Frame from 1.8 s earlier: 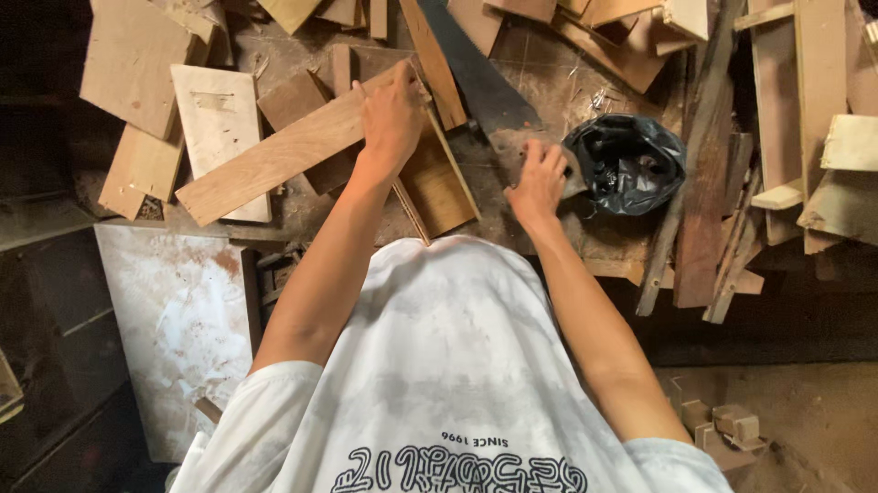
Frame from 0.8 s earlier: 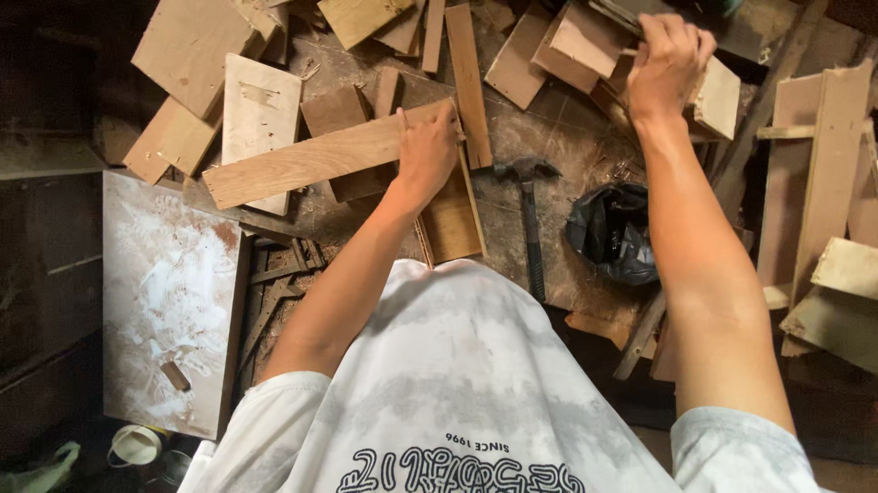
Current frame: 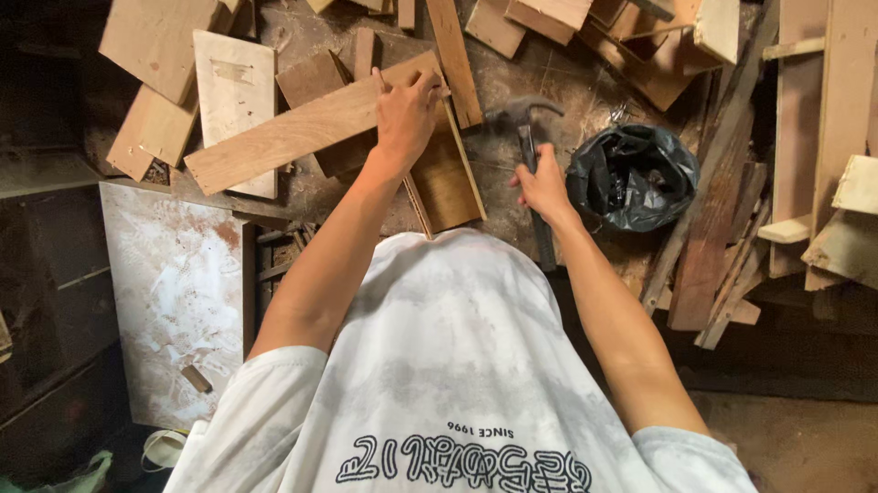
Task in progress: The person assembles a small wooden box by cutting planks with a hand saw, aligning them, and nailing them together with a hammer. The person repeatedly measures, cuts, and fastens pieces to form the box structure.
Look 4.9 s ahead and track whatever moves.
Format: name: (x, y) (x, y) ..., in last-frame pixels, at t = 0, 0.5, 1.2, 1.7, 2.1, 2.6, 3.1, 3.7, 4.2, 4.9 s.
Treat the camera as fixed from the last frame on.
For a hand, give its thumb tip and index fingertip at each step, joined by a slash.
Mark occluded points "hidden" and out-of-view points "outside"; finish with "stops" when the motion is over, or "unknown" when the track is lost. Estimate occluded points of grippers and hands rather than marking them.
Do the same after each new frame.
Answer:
claw hammer: (530, 153) (516, 140) (506, 129) (514, 127) stops
long wooden plank: (313, 126) (315, 129) (317, 127) (321, 119) stops
right hand: (522, 170)/(531, 160) (507, 161)/(520, 150) (496, 152)/(504, 147) (501, 131)/(528, 107) (446, 118)/(454, 76) (448, 116)/(455, 78) (449, 116)/(453, 82) (448, 120)/(453, 81) (450, 123)/(452, 86) (501, 144)/(528, 124)

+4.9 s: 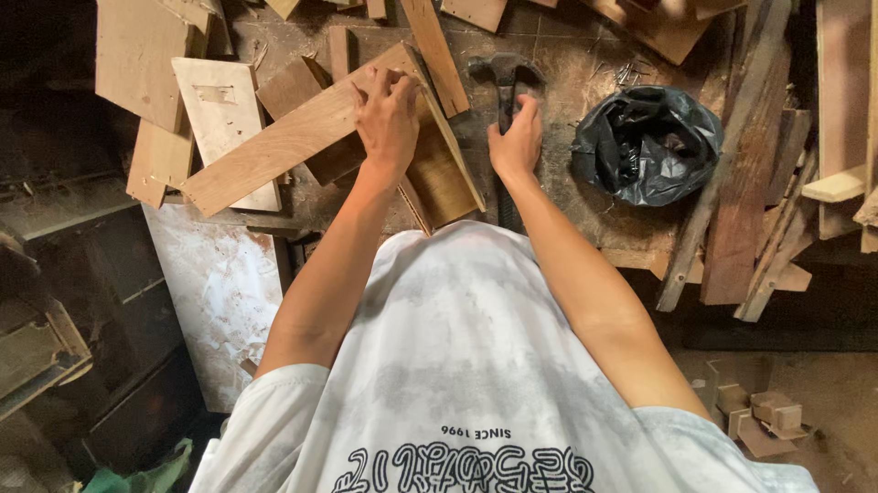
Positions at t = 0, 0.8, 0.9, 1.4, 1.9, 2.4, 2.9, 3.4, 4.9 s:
claw hammer: (505, 107) (465, 109) (462, 112) (461, 109) (452, 116) (455, 103) stops
right hand: (492, 126)/(519, 100) (453, 119)/(474, 120) (449, 122)/(468, 128) (444, 123)/(469, 123) (447, 132)/(466, 126) (439, 119)/(457, 110) (446, 116)/(466, 116) (443, 108)/(461, 104) (446, 115)/(461, 104)

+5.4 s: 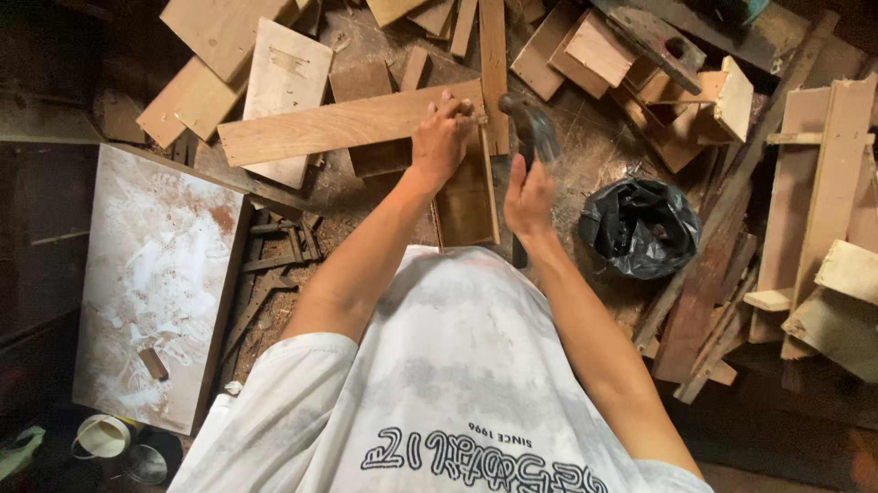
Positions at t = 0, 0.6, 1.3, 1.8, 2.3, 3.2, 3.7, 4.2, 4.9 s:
claw hammer: (530, 145) (527, 154) (525, 150) (509, 154) (518, 151) (523, 148) (510, 151) stops
right hand: (517, 158)/(518, 157) (518, 163)/(522, 171) (512, 159)/(518, 164) (505, 164)/(511, 169) stops

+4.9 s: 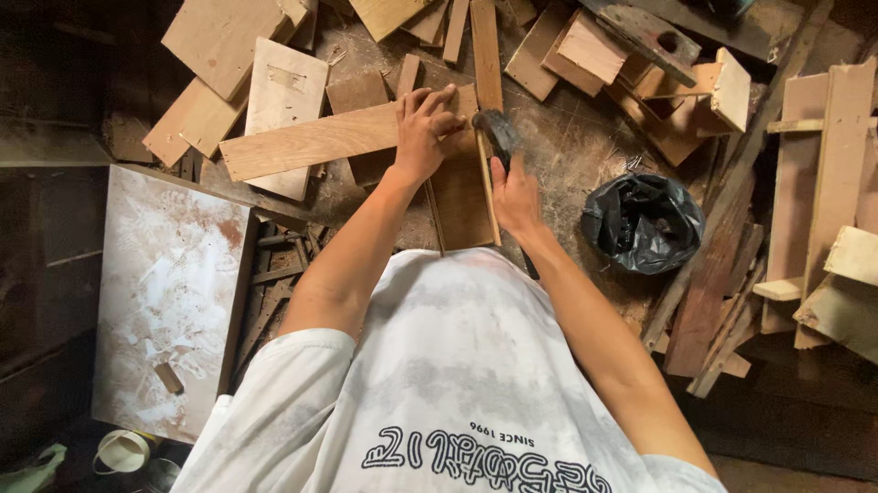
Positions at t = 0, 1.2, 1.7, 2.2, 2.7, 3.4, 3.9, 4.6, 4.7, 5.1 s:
claw hammer: (502, 153) (506, 154) (505, 157) (501, 155) (497, 153) (502, 151) (503, 150) (541, 160) (546, 160) (544, 178)
left hand: (461, 132)/(459, 123) (462, 132)/(458, 124) (462, 133)/(457, 126) (462, 132)/(458, 123) (460, 134)/(457, 126) (459, 134)/(458, 122) (457, 133)/(458, 123) (430, 143)/(409, 81) (418, 147)/(390, 83) (415, 156)/(399, 100)
right hand: (496, 162)/(507, 165) (496, 168)/(505, 174) (496, 167)/(503, 180) (493, 165)/(502, 169) (489, 162)/(500, 159) (490, 159)/(501, 167) (494, 157)/(506, 162) (534, 153)/(534, 161) (546, 155)/(539, 170) (513, 160)/(538, 137)

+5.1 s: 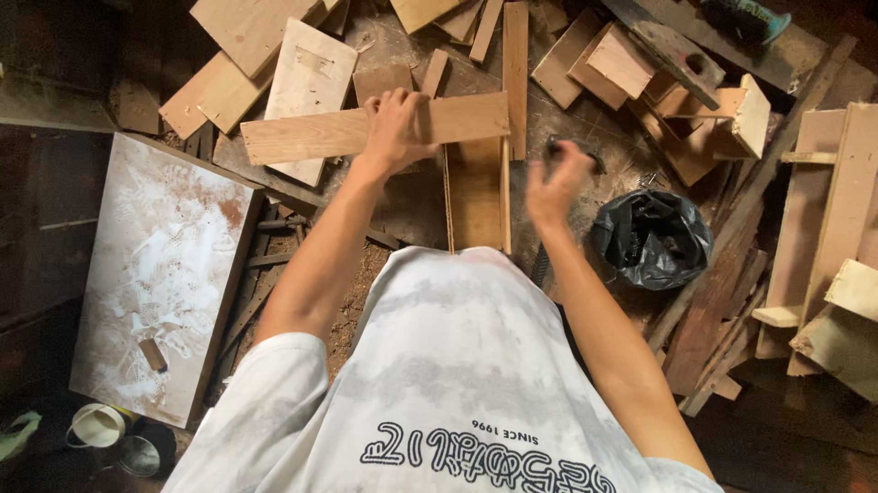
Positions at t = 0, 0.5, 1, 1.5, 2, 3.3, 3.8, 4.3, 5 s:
long wooden plank: (375, 129) (379, 117) (399, 113) (378, 110) (376, 113) (387, 96) stops
small metal nail: hidden hidden hidden hidden hidden (631, 193) (619, 224) (595, 203) (593, 208)
left hand: (436, 152)/(425, 94) (438, 149)/(440, 90) (444, 150)/(452, 93) (424, 151)/(431, 91) (424, 152)/(431, 93) (630, 204)/(636, 195) (603, 226)/(604, 215) (594, 213)/(592, 204) (588, 217)/(586, 208)
right hand: (532, 164)/(560, 144) (512, 161)/(517, 164) (505, 172)/(511, 173) (487, 172)/(495, 173) (484, 172)/(492, 170) (632, 198)/(632, 192) (633, 171)/(635, 170) (640, 203)/(647, 198) (597, 208)/(603, 202)

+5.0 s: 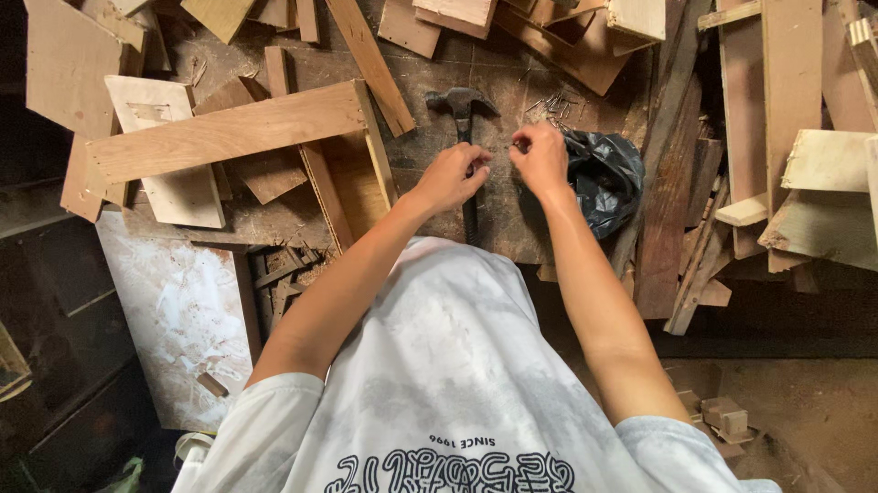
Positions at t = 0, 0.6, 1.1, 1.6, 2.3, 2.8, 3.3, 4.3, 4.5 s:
black plastic bag: (593, 183) (593, 183) (593, 183) (593, 183) (593, 183) (593, 183) (570, 164) (578, 155) (578, 155)
small metal nail: (491, 159) (474, 138) (410, 137) (405, 159) (473, 163) hidden hidden hidden hidden
left hand: (487, 172)/(487, 160) (468, 148)/(472, 137) (402, 140)/(409, 136) (404, 164)/(405, 169) (469, 170)/(466, 167) (487, 176)/(486, 172) (527, 191)/(525, 178) (518, 172)/(520, 163) (530, 168)/(531, 158)
right hand: (513, 149)/(517, 140) (505, 125)/(504, 125) (427, 142)/(426, 140) (412, 152)/(413, 154) (500, 146)/(498, 145) (572, 158)/(574, 151) (581, 178)/(584, 161) (573, 156)/(572, 152) (575, 154)/(571, 151)

